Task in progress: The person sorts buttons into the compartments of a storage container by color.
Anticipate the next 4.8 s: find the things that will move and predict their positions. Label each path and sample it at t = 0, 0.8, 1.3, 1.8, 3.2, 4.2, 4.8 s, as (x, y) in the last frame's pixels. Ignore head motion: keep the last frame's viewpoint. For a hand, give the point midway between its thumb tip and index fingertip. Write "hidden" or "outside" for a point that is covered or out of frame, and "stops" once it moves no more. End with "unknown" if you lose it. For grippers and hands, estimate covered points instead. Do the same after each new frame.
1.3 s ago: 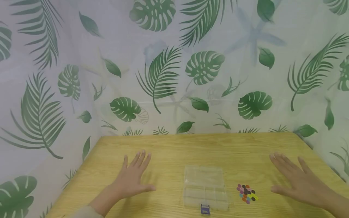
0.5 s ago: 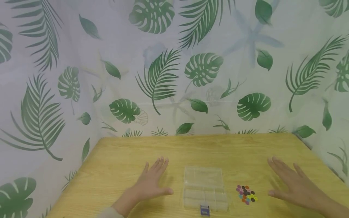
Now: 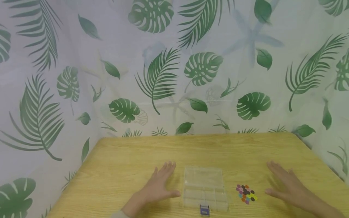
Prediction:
yellow button: (255, 198) (255, 198) (255, 198) (255, 198) (255, 197) (225, 186) (225, 186)
right hand: (263, 169) (259, 178) (257, 181) (256, 186) (253, 190) (249, 186) (231, 181)

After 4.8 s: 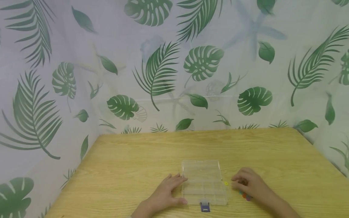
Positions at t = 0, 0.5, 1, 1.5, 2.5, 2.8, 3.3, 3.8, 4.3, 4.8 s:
yellow button: (226, 183) (225, 182) hidden hidden (216, 182) (208, 182) (196, 184) (193, 189) stops
right hand: (232, 178) (227, 177) (227, 178) (227, 176) (217, 175) (210, 175) (199, 177) (199, 177) (213, 176) (227, 178)

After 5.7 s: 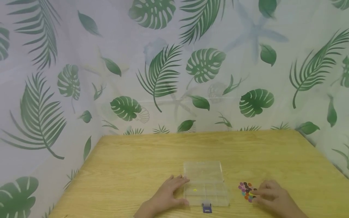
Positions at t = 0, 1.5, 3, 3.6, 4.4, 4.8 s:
purple button: (250, 200) (250, 201) (253, 197) (242, 196) (215, 193) (202, 193)
right hand: (251, 190) (249, 196) (253, 193) (243, 190) (217, 186) (205, 187)

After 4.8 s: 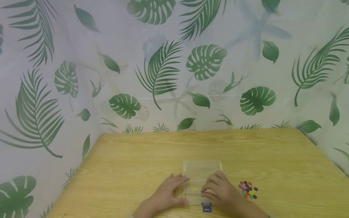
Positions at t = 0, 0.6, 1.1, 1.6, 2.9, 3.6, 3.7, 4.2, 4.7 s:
black button: (255, 197) (255, 197) hidden hidden (255, 196) (254, 196) (255, 195) (256, 191) (251, 190)
right hand: (205, 186) (204, 185) (221, 184) (240, 184) (253, 190) (253, 190) (253, 189) (254, 187) (250, 184)

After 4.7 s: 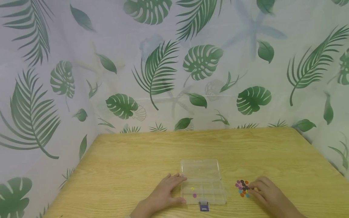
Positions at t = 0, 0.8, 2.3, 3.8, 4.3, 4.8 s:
black button: (247, 188) (226, 187) (207, 183) stops
right hand: (247, 183) (228, 181) (209, 178) (242, 181) (242, 187) (241, 189)

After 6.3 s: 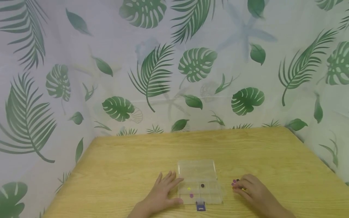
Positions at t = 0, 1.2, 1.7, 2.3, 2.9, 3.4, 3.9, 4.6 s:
orange button: (233, 188) (209, 189) (206, 195) stops
right hand: (235, 183) (212, 183) (210, 184) (222, 181) (236, 181) (244, 183) (242, 188) (242, 187)

